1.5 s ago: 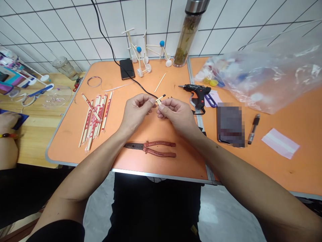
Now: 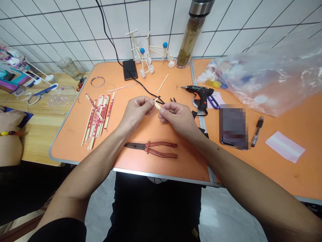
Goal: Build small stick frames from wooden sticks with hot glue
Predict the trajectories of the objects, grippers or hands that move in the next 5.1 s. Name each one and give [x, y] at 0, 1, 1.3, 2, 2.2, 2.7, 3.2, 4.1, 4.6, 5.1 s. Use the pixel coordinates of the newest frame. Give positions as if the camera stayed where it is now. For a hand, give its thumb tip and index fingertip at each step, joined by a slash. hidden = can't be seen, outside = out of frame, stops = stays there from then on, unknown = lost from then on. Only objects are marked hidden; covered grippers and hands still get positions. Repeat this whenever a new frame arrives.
T-shaped wooden piece with black tips: [157, 105] [154, 106] [154, 106] [155, 105] [157, 98] [157, 99] [149, 94] [139, 91] stops
left hand: [160, 100]/[154, 107] [154, 99]/[150, 106] [155, 99]/[152, 105] [158, 98]/[153, 102] [161, 101]/[156, 100] [165, 104]/[160, 111] [158, 97]/[154, 104] [147, 96]/[144, 98] [147, 97]/[144, 99] [147, 98]/[145, 99]
right hand: [157, 110]/[160, 112] [155, 112]/[159, 115] [155, 113]/[159, 115] [154, 112]/[158, 114] [156, 108]/[160, 111] [154, 110]/[158, 111] [154, 114]/[157, 111] [153, 122]/[151, 124] stops

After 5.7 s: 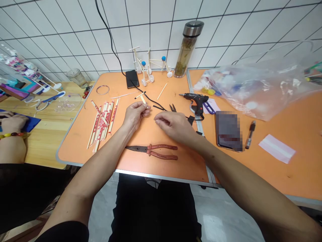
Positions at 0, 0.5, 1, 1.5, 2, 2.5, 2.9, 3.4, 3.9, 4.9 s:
T-shaped wooden piece with black tips: [142, 99] [144, 98] [145, 97] [146, 96] [145, 97] [150, 99] [152, 101] [155, 104] [147, 98] [156, 103]
long thin wooden stick: [162, 91] [162, 91] [164, 91] [164, 90] [167, 97] [164, 109] [166, 112] [171, 111] [169, 101] [173, 110]
left hand: [149, 103]/[146, 105] [150, 103]/[146, 105] [152, 103]/[147, 104] [153, 102]/[146, 104] [150, 104]/[146, 104] [156, 107]/[152, 106] [158, 109]/[154, 110] [161, 111]/[157, 112] [154, 106]/[151, 107] [163, 113]/[159, 112]
right hand: [158, 120]/[155, 123] [168, 91]/[162, 90] [165, 89]/[162, 91] [163, 88]/[161, 90] [172, 97]/[166, 99] [168, 108]/[165, 110] [169, 111]/[165, 112] [168, 111]/[164, 113] [178, 101]/[178, 100] [162, 111]/[168, 112]

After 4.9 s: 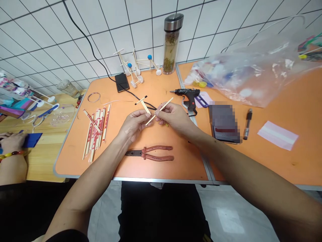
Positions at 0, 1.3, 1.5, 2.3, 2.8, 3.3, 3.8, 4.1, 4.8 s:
left hand: [153, 114]/[149, 114] [156, 115]/[152, 114] [157, 114]/[152, 114] [155, 111]/[152, 112] [153, 109]/[150, 111] [149, 107]/[145, 111] [150, 108]/[146, 112] stops
right hand: [151, 113]/[157, 113] [148, 114]/[156, 112] [148, 114]/[157, 112] [146, 115]/[156, 114] [145, 115]/[156, 114] [147, 113]/[156, 113] [151, 108]/[158, 110] stops

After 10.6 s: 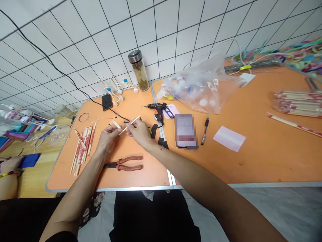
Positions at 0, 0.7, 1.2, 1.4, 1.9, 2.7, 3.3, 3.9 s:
left hand: [124, 129]/[121, 128] [124, 130]/[121, 129] [124, 130]/[122, 129] [124, 130]/[122, 129] [123, 130]/[122, 129] [122, 130]/[122, 130] [121, 130]/[121, 130] [127, 133]/[126, 134]

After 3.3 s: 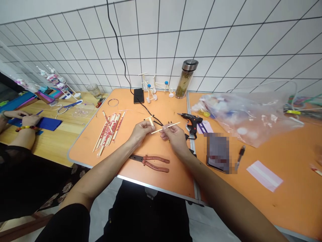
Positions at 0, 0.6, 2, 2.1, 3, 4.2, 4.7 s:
T-shaped wooden piece with black tips: [151, 122] [156, 126] [157, 127] [157, 127] [157, 127] [149, 135] [149, 135]
left hand: [158, 127]/[154, 127] [163, 132]/[159, 133] [164, 134]/[160, 135] [164, 134]/[160, 135] [163, 134]/[160, 135] [160, 128]/[160, 130] [159, 129]/[158, 130]
right hand: [162, 125]/[164, 128] [167, 121]/[169, 123] [165, 121]/[168, 123] [165, 121]/[168, 123] [166, 121]/[168, 123] [159, 124]/[162, 126] [158, 125]/[161, 127]

